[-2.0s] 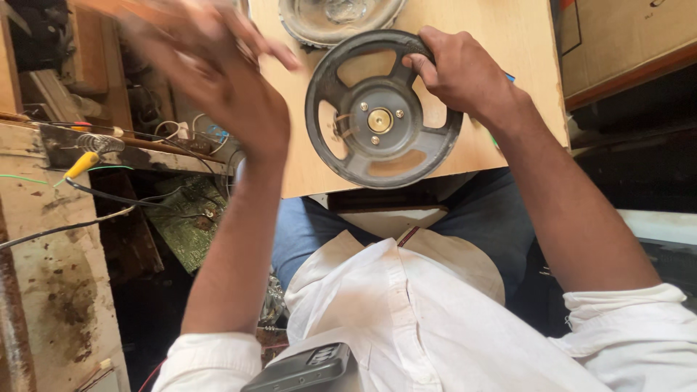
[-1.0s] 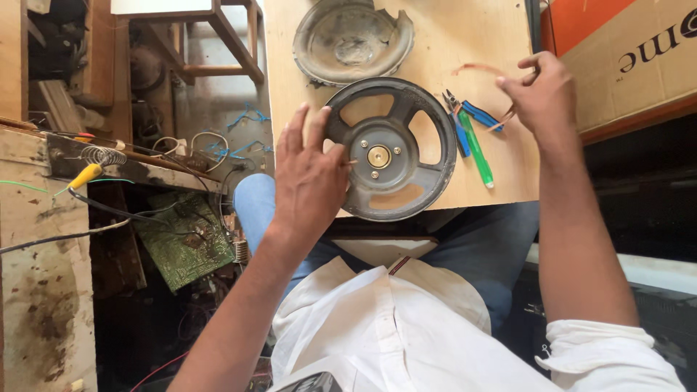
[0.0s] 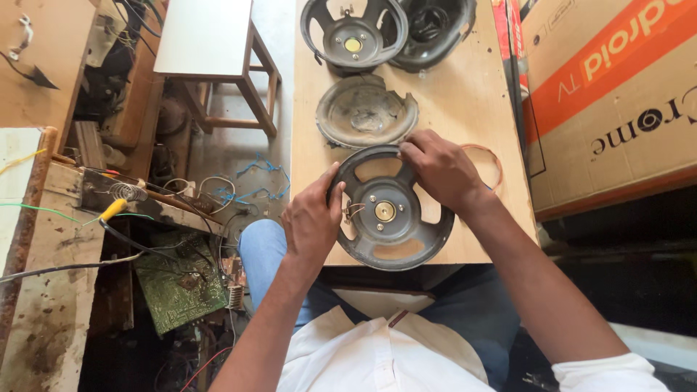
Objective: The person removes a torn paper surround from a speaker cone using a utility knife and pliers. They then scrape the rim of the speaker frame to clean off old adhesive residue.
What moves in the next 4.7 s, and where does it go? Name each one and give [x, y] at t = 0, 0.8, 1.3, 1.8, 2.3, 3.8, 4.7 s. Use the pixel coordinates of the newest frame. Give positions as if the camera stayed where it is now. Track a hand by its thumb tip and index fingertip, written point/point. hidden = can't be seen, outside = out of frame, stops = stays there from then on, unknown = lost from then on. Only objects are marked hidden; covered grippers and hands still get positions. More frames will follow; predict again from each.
left hand: [343, 182]/[336, 162] [375, 160]/[383, 137] [405, 153]/[409, 148] [386, 114]/[379, 111] [315, 222]/[314, 218] outside [434, 263]/[422, 238]
right hand: [398, 157]/[396, 147] [403, 79]/[410, 71] [433, 137]/[437, 135] [405, 140]/[409, 139] [489, 178]/[489, 178] [357, 209]/[357, 204] [436, 233]/[438, 208]

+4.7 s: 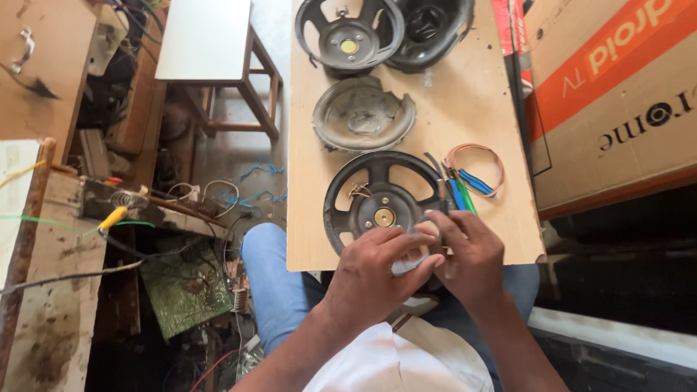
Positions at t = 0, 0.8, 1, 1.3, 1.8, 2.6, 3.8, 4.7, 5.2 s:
black metal speaker frame: [386, 211] [391, 222] [391, 223] [392, 223] [394, 224] [392, 224] [382, 230] [388, 240] [387, 233]
yellow and black scraper tool: [427, 242] [486, 271] [476, 262] [480, 266] [479, 269] [477, 249] [523, 267] [483, 246] [476, 240]
left hand: [431, 263]/[419, 237] [391, 181]/[395, 143] [379, 190]/[380, 150] [380, 206]/[379, 150] [446, 201]/[442, 170] [445, 195]/[438, 170] [429, 190]/[410, 172] [429, 192]/[407, 177] [436, 196]/[403, 177]
right hand: [433, 232]/[435, 206] [468, 257]/[477, 244] [462, 250]/[470, 237] [465, 252]/[473, 237] [467, 261]/[472, 243] [464, 241]/[469, 225] [523, 239]/[508, 256] [482, 253]/[481, 226] [477, 252]/[476, 231]

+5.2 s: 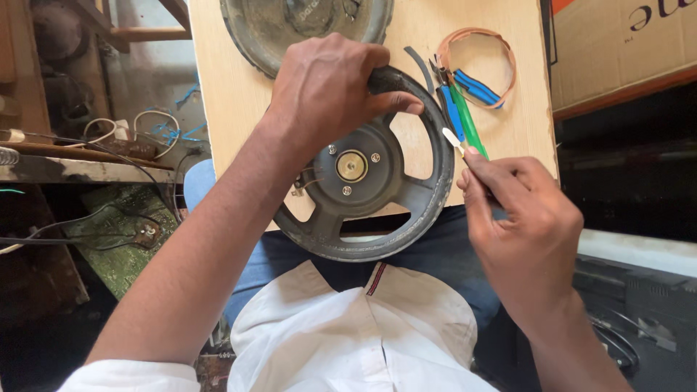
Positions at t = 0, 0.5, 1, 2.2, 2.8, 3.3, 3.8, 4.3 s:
black metal speaker frame: [355, 164] [363, 163] [363, 162] [367, 173] [362, 166] [362, 169] [365, 162] [365, 163]
yellow and black scraper tool: [475, 169] [479, 180] [459, 124] [515, 194] [483, 188] [493, 201] [490, 175] [489, 175]
left hand: [419, 110]/[371, 84] [427, 112]/[386, 77] [431, 112]/[390, 74] [450, 109]/[432, 105] [342, 78]/[333, 68] [348, 79]/[337, 70] [341, 72]/[331, 67] [348, 74]/[337, 66]
right hand: [475, 185]/[476, 157] [467, 171]/[463, 140] [456, 142]/[449, 118] [503, 196]/[514, 172] [470, 182]/[473, 152] [485, 203]/[491, 176] [483, 169]/[487, 153] [484, 180]/[485, 155]

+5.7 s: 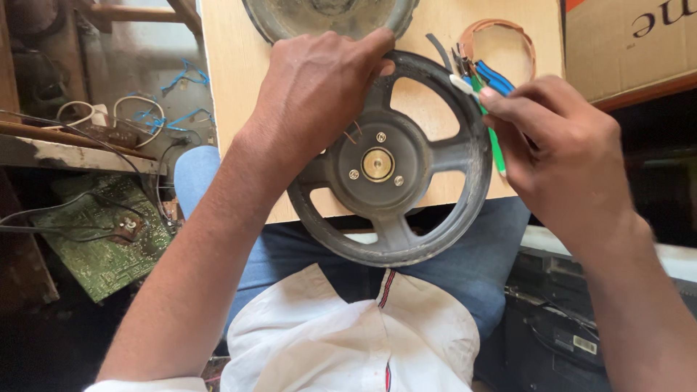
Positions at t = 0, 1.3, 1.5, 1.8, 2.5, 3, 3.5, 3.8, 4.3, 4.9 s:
black metal speaker frame: [381, 160] [378, 157] [377, 154] [376, 150] [372, 152] [374, 154] [374, 161] [375, 160] [375, 158] [361, 159]
yellow and black scraper tool: [499, 112] [491, 97] [454, 71] [482, 81] [497, 121] [497, 106] [495, 124] [487, 116] [501, 138] [497, 181]
left hand: [391, 64]/[377, 47] [306, 114]/[287, 89] [295, 124]/[287, 103] [309, 94]/[305, 61] [329, 80]/[338, 43] [325, 80]/[346, 36] [346, 86]/[363, 43] [335, 84]/[355, 49] [387, 79]/[395, 51] [436, 83]/[419, 76]
right hand: [493, 120]/[487, 93] [494, 108]/[478, 87] [466, 85]/[449, 69] [491, 102]/[473, 81] [501, 137]/[489, 113] [473, 102]/[468, 84] [495, 140]/[491, 115] [484, 126]/[484, 109] [490, 143]/[498, 124] [478, 172]/[487, 161]

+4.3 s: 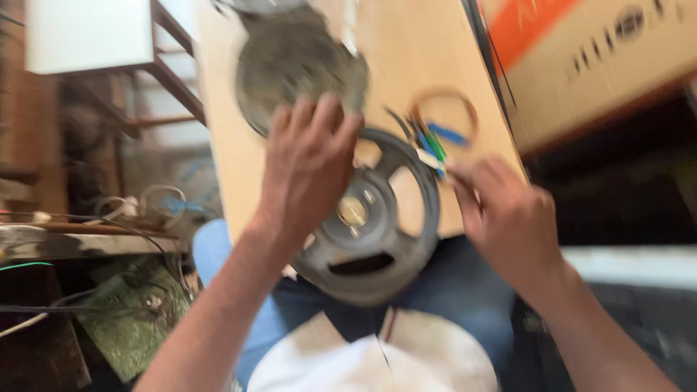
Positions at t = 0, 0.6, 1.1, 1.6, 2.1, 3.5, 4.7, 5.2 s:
black metal speaker frame: [355, 210] [347, 213] [338, 206] [353, 205] [360, 204] [357, 205] [368, 212] [367, 216]
yellow and black scraper tool: [457, 177] [469, 213] [455, 216] [471, 203] [478, 191] [324, 289] [335, 326] [352, 317]
left hand: [354, 147]/[355, 126] [398, 142]/[384, 139] [378, 151]/[373, 149] [307, 161]/[285, 154] [278, 239]/[283, 215] [269, 213]/[307, 183] [282, 209]/[316, 175] [282, 209]/[314, 167]
right hand: [449, 183]/[451, 167] [450, 208]/[456, 198] [437, 210]/[441, 200] [455, 197]/[460, 185] [454, 199]/[477, 195] [326, 303]/[315, 277] [319, 305]/[307, 279] [336, 297]/[330, 274]

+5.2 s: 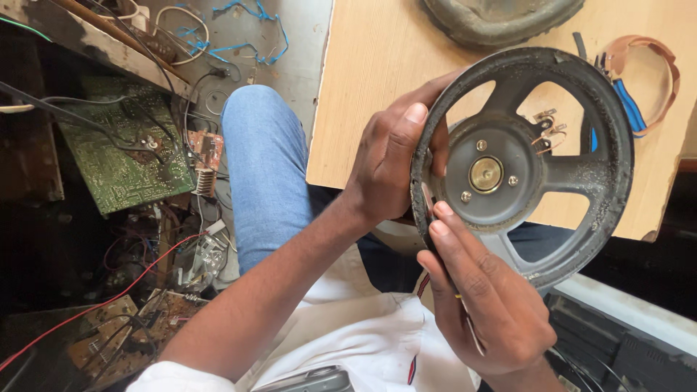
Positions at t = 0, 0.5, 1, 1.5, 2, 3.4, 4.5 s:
yellow and black scraper tool: [452, 278] [456, 277] [468, 266] [437, 278] [429, 241] [425, 234] [423, 187]
left hand: [416, 107]/[466, 69] [416, 110]/[473, 87] [411, 114]/[465, 85] [408, 116]/[460, 88] [405, 122]/[454, 93] [402, 133]/[445, 97] [411, 139]/[425, 119]
right hand: [429, 244]/[447, 219] [427, 245]/[445, 217] [446, 227]/[463, 204] [416, 248]/[429, 224] [409, 246]/[422, 215] [401, 208]/[419, 155] [404, 197]/[425, 146]

